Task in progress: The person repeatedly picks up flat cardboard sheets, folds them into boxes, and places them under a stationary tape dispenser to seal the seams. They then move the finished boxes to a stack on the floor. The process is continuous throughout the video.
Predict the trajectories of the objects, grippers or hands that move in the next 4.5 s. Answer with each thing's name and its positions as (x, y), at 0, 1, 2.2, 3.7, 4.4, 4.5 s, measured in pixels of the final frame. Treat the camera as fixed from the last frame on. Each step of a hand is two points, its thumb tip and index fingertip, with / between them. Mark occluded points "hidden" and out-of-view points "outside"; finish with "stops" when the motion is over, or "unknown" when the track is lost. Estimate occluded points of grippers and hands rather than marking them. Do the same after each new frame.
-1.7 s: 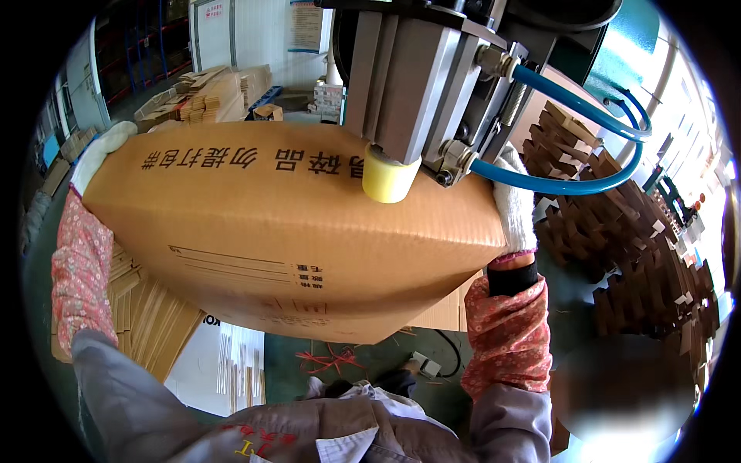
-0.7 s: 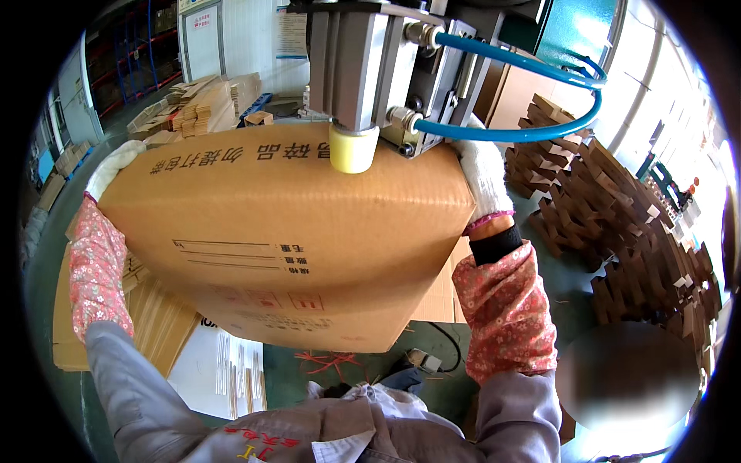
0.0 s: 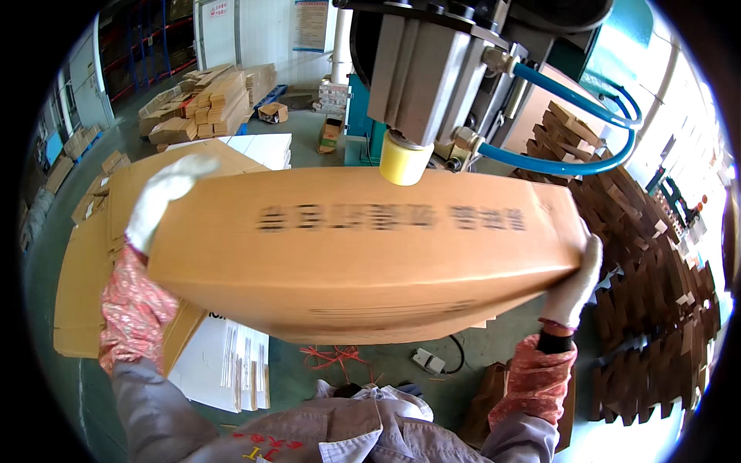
printed brown cardboard box tray: (365, 260) (469, 279) (492, 315) (403, 340) (404, 321) (405, 318)
left hand: (186, 184)/(210, 166) (378, 136)/(388, 140) (360, 278)/(382, 304) (477, 356)/(463, 350) (344, 362)/(343, 331) (337, 366)/(348, 335)
right hand: (597, 241)/(575, 220) (641, 261)/(629, 255) (616, 258)/(611, 250) (515, 335)/(512, 328) (521, 360)/(530, 354) (520, 361)/(530, 355)

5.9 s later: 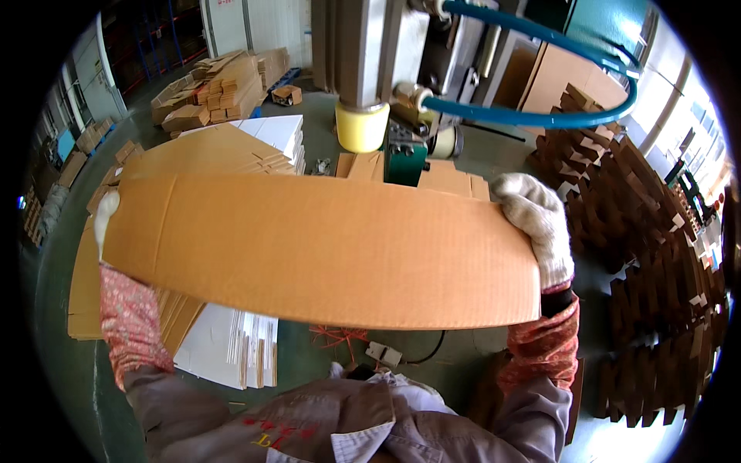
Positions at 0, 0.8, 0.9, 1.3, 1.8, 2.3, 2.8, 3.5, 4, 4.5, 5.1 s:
printed brown cardboard box tray: (324, 252) (308, 178) (310, 176) (303, 160) (434, 233) (472, 228) (498, 235) (492, 326) (511, 226) (510, 240) (597, 388)
left hand: (116, 189)/(144, 172) (141, 91)/(150, 90) (154, 84)/(155, 89) (153, 86)/(155, 92) (280, 96)/(304, 86) (321, 81)/(343, 75) (374, 70)/(389, 53) (326, 250)/(349, 250) (403, 60)/(424, 67) (371, 84)/(387, 88) (525, 352)/(523, 355)
right hand: (511, 206)/(504, 191) (505, 107)/(516, 73) (505, 109)/(516, 77) (552, 114)/(539, 95) (673, 239)/(645, 222) (664, 220)/(643, 208) (670, 227)/(646, 214) (694, 288)/(676, 271) (688, 234)/(671, 230) (679, 232)/(669, 229) (665, 437)/(662, 431)

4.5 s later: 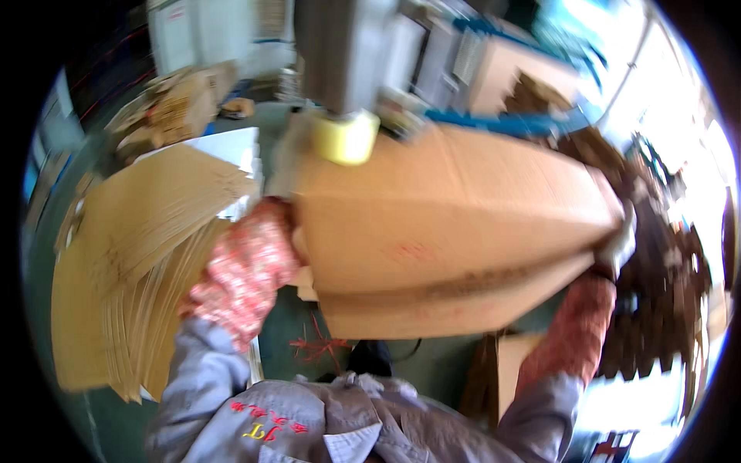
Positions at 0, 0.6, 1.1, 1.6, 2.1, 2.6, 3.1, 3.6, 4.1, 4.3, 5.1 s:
printed brown cardboard box tray: (452, 237) (566, 354) (547, 359) (530, 334) stops
printed brown cardboard box tray: (397, 282) (397, 282) (397, 282) (395, 233) (425, 236) (457, 252) (428, 303) (410, 296) (373, 259) (329, 234) (297, 215)
left hand: (301, 120)/(316, 118) (489, 332)/(489, 334) (517, 358)/(510, 342) (302, 278)/(285, 274) (267, 277)/(264, 269) (257, 213)/(251, 206) (319, 363)/(297, 295) (251, 315)/(254, 285) (165, 228)/(173, 235) (127, 201)/(133, 206) (119, 143)/(132, 142)
right hand: (625, 203)/(616, 199) (651, 387)/(647, 381) (569, 440)/(567, 447) (479, 288)/(479, 288) (491, 285)/(490, 285) (579, 238)/(569, 237) (515, 311)/(522, 307) (512, 347)/(509, 308) (550, 188)/(536, 158) (507, 142)/(494, 123) (484, 144)/(468, 130)

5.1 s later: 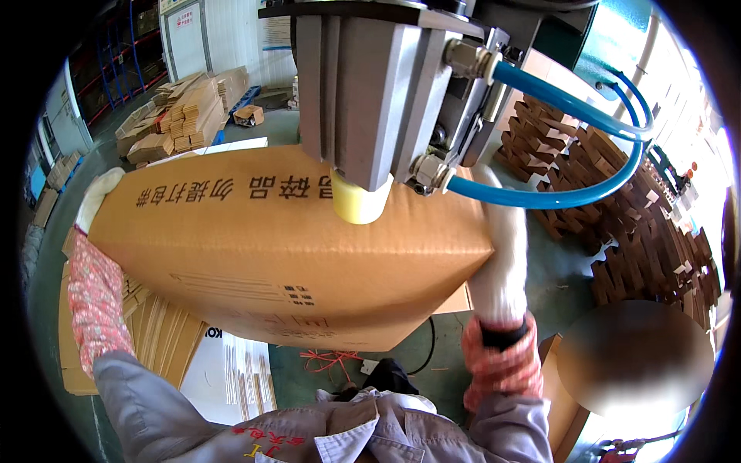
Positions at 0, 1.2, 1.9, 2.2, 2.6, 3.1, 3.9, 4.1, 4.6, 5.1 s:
printed brown cardboard box tray: (295, 249) (448, 264) outside (285, 435) (277, 366) (267, 347) (288, 391) (306, 417) (406, 360) (398, 315)
left hand: (113, 180)/(126, 178) (321, 239)/(330, 249) (463, 417)/(458, 423) (442, 417)/(439, 411) (239, 441)/(223, 454) (239, 409)/(235, 411) (223, 450)/(224, 438) outside/(226, 443) (372, 390)/(389, 404) (267, 260)/(237, 249)
right hand: (491, 194)/(475, 170) (622, 235)/(607, 226) unknown

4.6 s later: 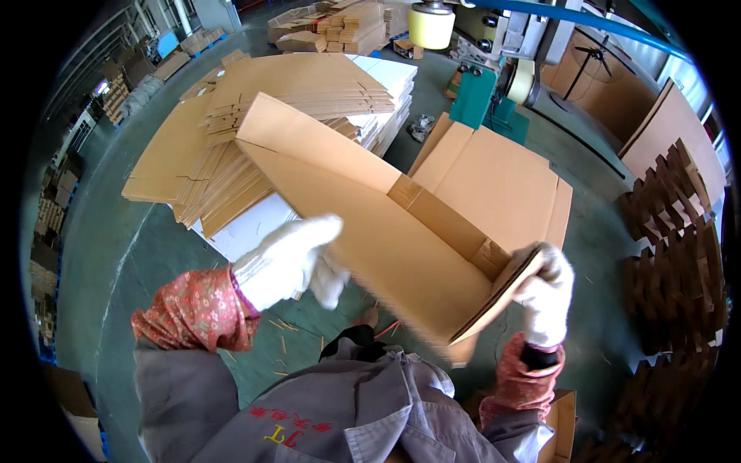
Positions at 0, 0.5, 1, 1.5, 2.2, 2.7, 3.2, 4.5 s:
printed brown cardboard box tray: (388, 237) (413, 214) (428, 228) (457, 207) (365, 112) (384, 106) (388, 122) (525, 235)
left hand: (330, 223)/(340, 259) (338, 116)/(320, 101) (310, 167)/(357, 179) (393, 111)/(412, 96) (220, 55)/(232, 56) (275, 12)/(287, 16) (273, 35)/(286, 38) (368, 237)/(392, 206)
right hand: (504, 281)/(521, 273) (523, 289)/(533, 291) (524, 277)/(528, 279) (528, 284)/(546, 271) (559, 95)/(557, 71) (569, 75)/(568, 65) (596, 177)/(585, 147) (705, 345)/(711, 332)

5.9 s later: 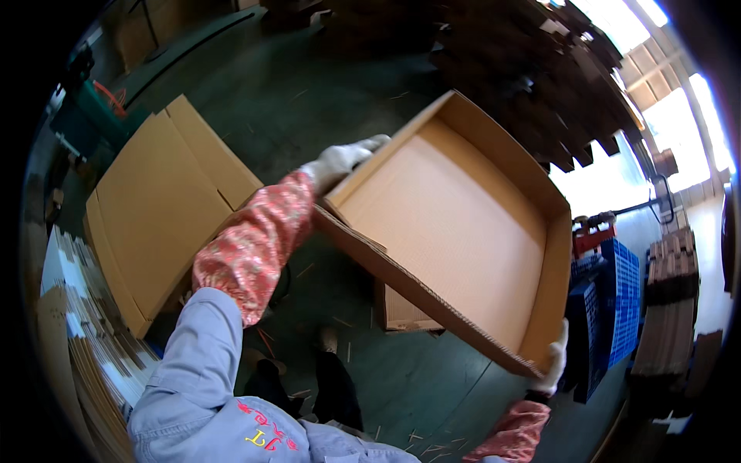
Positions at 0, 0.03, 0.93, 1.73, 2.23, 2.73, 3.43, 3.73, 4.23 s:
printed brown cardboard box tray: (452, 231) (446, 228) (360, 213) stops
printed brown cardboard box tray: (168, 208) (168, 208) (153, 223) (73, 319) (93, 394) hidden hidden hidden hidden
left hand: (371, 162)/(383, 155) (374, 168)/(386, 162) (141, 331)/(142, 332) unknown
right hand: (555, 349)/(559, 327) (540, 345)/(549, 323) (244, 192)/(253, 180) (254, 55)/(250, 57) (143, 266)/(142, 240) (140, 328)/(139, 311) unknown

